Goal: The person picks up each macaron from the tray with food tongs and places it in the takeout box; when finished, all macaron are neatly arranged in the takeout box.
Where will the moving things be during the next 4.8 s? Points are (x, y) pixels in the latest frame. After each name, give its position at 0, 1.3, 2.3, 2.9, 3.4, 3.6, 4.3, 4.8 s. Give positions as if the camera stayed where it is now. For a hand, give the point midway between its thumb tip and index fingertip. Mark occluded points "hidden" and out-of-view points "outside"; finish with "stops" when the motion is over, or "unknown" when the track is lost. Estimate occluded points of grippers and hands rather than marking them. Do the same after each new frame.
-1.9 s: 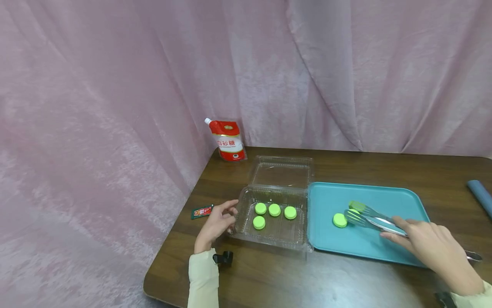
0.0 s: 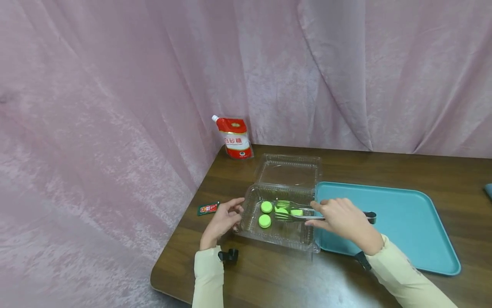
metal food tongs: (324, 214) (334, 217) (383, 229) (401, 241) (401, 240) (399, 237) (381, 225) (358, 220)
green macaron: (347, 221) (347, 221) (347, 221) (347, 221) (346, 218) (343, 215) (327, 205) (307, 206)
right hand: (307, 215) (315, 215) (359, 221) (375, 234) (375, 233) (372, 230) (355, 219) (335, 215)

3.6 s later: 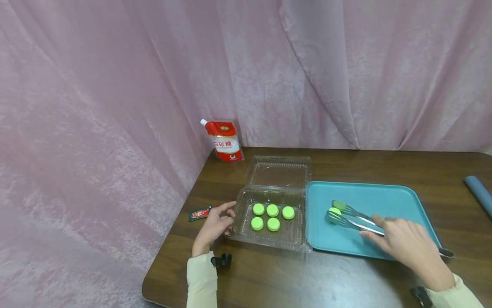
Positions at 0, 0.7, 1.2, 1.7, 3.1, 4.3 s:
metal food tongs: (388, 232) (371, 222) (349, 217) (336, 212) (326, 213) (373, 210)
green macaron: (334, 214) (318, 205) (299, 206) (290, 214) (289, 226) (289, 226)
right hand: (362, 227) (346, 217) (327, 214) (316, 216) (308, 216) (359, 199)

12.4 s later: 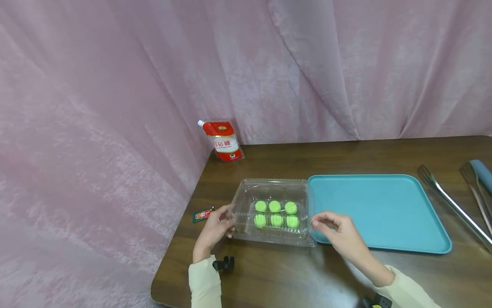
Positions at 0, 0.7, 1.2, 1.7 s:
left hand: (233, 212) (231, 221) (231, 223) unknown
right hand: (309, 221) (309, 233) (310, 242) unknown

